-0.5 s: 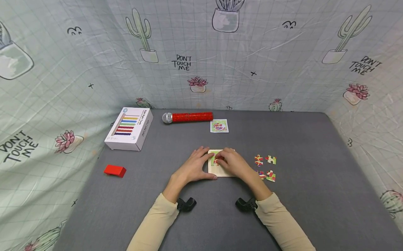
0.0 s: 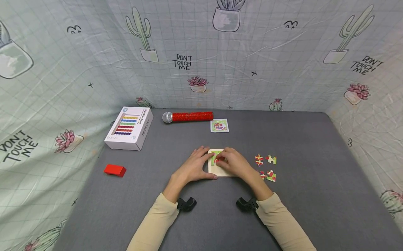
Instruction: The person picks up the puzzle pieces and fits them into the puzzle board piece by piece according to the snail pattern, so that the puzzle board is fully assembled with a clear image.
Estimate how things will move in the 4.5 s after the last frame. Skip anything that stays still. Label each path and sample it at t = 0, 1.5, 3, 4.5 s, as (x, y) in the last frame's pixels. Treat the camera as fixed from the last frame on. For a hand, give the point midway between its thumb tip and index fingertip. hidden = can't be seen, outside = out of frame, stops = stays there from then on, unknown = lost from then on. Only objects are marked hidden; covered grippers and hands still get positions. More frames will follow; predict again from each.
right hand: (215, 162) (215, 163) (233, 159) (259, 161)

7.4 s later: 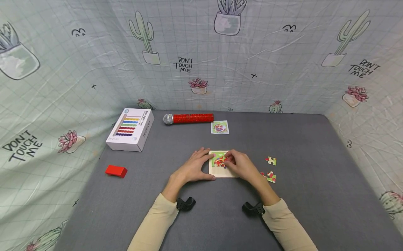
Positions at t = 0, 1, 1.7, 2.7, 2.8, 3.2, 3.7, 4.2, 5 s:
right hand: (224, 160) (221, 163) (227, 158) (251, 158) (254, 158) (265, 159) (273, 161) stops

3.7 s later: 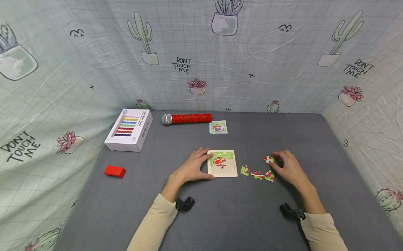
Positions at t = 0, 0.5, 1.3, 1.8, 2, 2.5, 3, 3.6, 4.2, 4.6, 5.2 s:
pale green puzzle edge piece with red tab: (269, 160) (269, 160) (267, 158) (260, 156) (255, 155) (243, 155) (235, 159) (230, 161) stops
right hand: (271, 160) (272, 161) (272, 158) (264, 156) (259, 155) (247, 154) (237, 157) (231, 160) (229, 163) (228, 165) (231, 162)

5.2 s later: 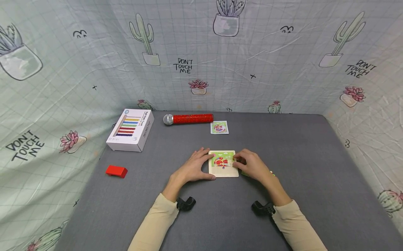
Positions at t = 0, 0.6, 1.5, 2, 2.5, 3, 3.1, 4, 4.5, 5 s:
green puzzle corner piece with purple patch: (246, 171) (246, 171) (247, 170) (247, 170) (247, 169) (244, 165) (241, 165) (225, 167) (218, 168) (216, 170)
right hand: (232, 162) (239, 166) (245, 170) (244, 169) (245, 170) (243, 166) (241, 165) (225, 166) (218, 167) (216, 169)

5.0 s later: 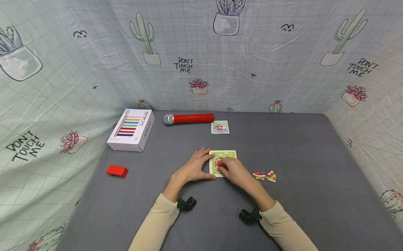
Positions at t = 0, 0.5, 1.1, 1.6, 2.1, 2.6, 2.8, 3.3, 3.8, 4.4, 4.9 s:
right hand: (217, 169) (214, 170) (214, 171) (214, 172) (214, 171) (223, 168) (229, 167) (246, 169) (256, 175) stops

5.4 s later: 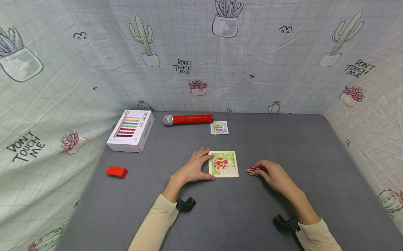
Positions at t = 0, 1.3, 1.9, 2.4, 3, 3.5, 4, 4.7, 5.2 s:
purple, red and green puzzle edge piece: (253, 172) (224, 169) stops
right hand: (253, 172) (225, 169) (223, 171) (223, 171) (230, 169) (243, 170) (255, 172) (268, 176) (268, 175)

